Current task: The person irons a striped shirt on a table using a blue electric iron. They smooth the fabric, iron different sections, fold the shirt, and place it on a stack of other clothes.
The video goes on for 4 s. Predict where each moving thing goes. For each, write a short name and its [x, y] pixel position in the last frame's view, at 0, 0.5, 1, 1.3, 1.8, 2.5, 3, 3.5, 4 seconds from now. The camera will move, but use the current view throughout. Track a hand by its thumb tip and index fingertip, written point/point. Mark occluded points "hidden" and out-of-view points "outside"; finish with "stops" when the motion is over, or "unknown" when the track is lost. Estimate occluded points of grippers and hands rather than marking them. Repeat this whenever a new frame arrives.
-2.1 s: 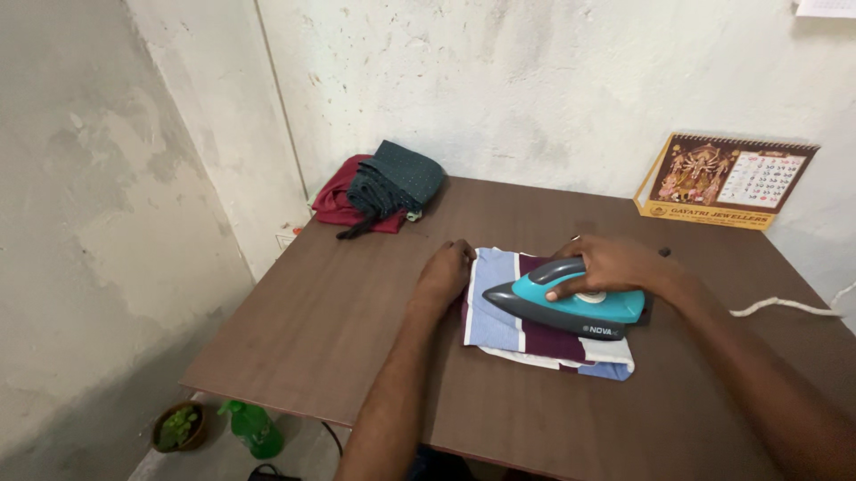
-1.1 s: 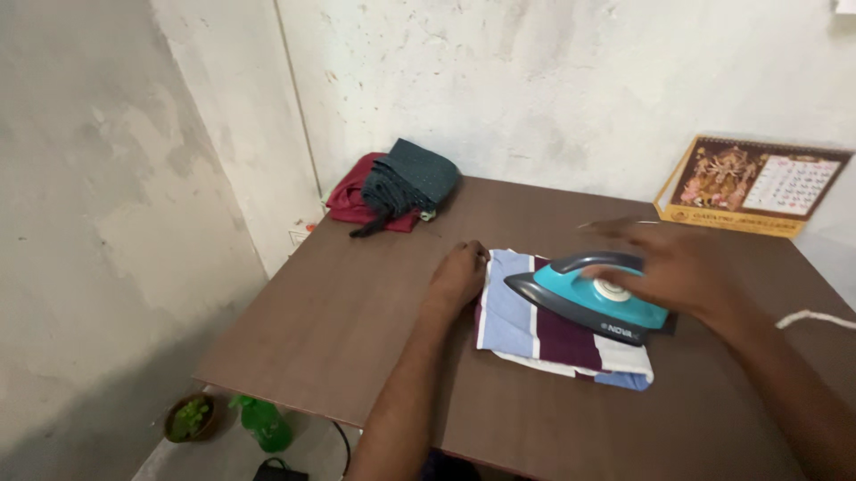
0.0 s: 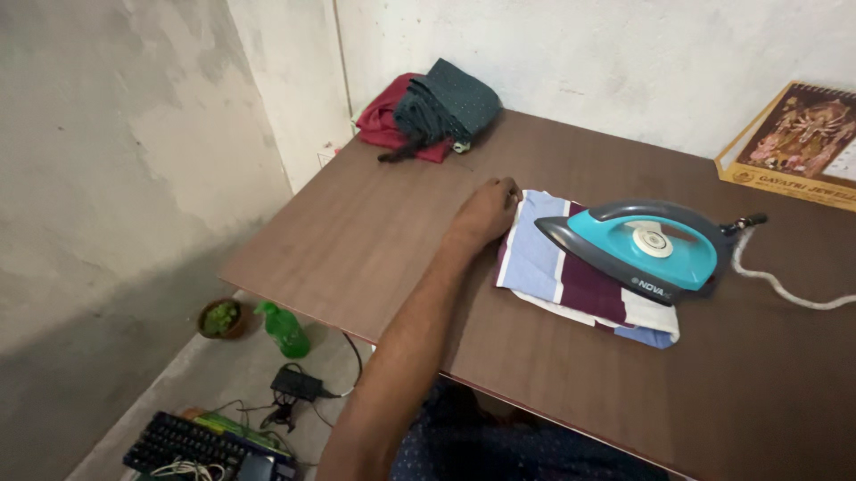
blue electric iron: [634, 250] [634, 250] [634, 250] [632, 271] [634, 256] [627, 269] [619, 250] [623, 247] [625, 262]
right hand: [607, 279]/[621, 251] [623, 245]/[635, 230] [581, 221]/[603, 175] [594, 279]/[602, 239] [591, 236]/[617, 205] [594, 282]/[594, 240] [575, 242]/[594, 208] [575, 240]/[592, 204] [584, 268]/[596, 225]

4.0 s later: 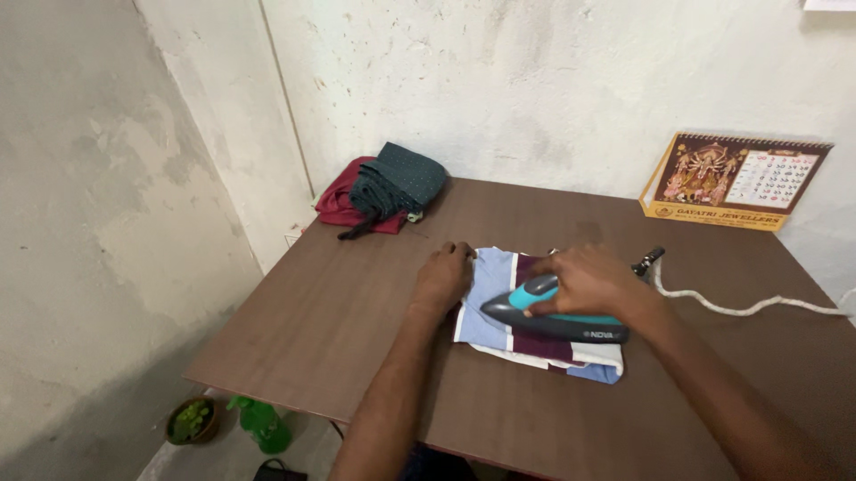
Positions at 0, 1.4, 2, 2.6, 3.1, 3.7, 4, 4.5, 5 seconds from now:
blue electric iron: [556, 310] [562, 298] [570, 300] [575, 295] [575, 307] [562, 293] [557, 281] [540, 303] [542, 289]
right hand: [531, 318]/[536, 275] [526, 288]/[541, 263] [534, 293]/[550, 269] [537, 272]/[559, 251] [544, 307]/[558, 278] [521, 271]/[544, 252] [514, 250]/[540, 240] [501, 300]/[520, 274] [501, 266]/[526, 245]

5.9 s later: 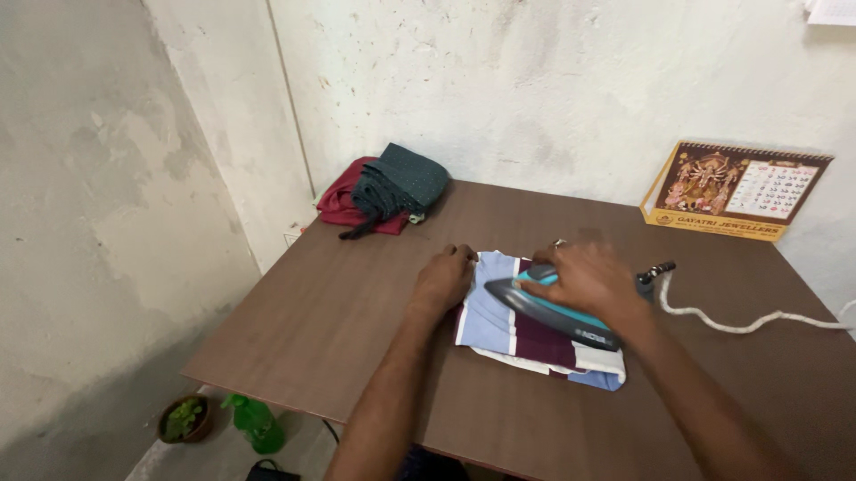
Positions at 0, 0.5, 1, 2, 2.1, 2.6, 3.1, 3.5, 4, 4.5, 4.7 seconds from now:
blue electric iron: [559, 303] [564, 295] [559, 303] [567, 313] [568, 307] [578, 295] [576, 305] [588, 291] [612, 312] [651, 283] [670, 276]
left hand: [472, 263]/[472, 259] [473, 262]/[472, 256] [474, 263]/[471, 257] [475, 265]/[473, 259] [475, 264]/[473, 258] [474, 264]/[472, 258] [473, 262]/[473, 256] [473, 263]/[473, 257] [489, 264]/[492, 247] [514, 283]/[513, 273] [512, 282]/[509, 273]
right hand: [520, 288]/[543, 266] [523, 263]/[551, 252] [520, 266]/[541, 264] [541, 280]/[556, 275] [542, 269]/[557, 272] [549, 246]/[570, 258] [552, 263]/[568, 269] [562, 232]/[583, 253] [591, 260]/[598, 264] [692, 225]/[681, 245] [730, 229]/[703, 267]

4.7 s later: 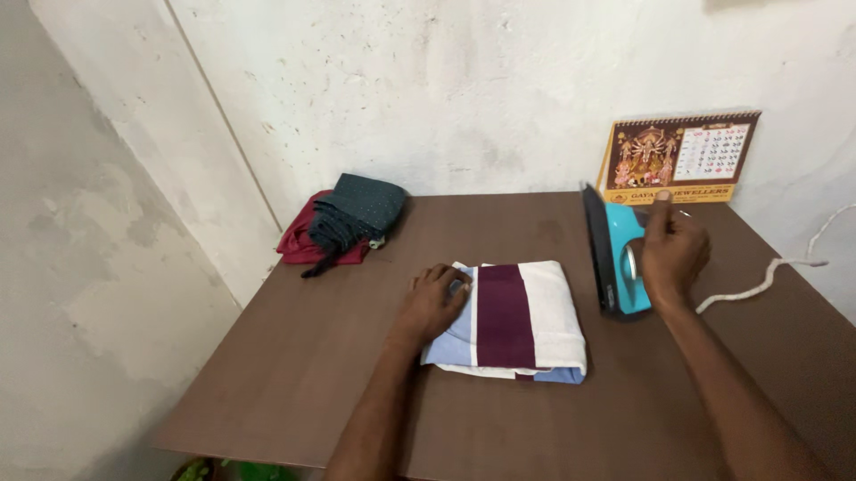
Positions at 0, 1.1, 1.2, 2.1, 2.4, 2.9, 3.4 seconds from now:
blue electric iron: [618, 254] [606, 232] stops
blue, maroon and white striped shirt: [506, 321] [471, 297] [471, 296] [375, 185] [339, 216] [339, 219] [332, 218]
left hand: [466, 290]/[464, 281] [502, 331]/[496, 288] [513, 357]/[506, 294] [334, 133]/[341, 142] [309, 146]/[296, 143] [383, 238]/[357, 189] [370, 233]/[349, 199]
right hand: [661, 198]/[646, 240] [638, 226]/[656, 212] [604, 246]/[605, 230] [521, 264]/[511, 277] [508, 273]/[502, 287] [501, 283]/[496, 294] [497, 280]/[493, 293]

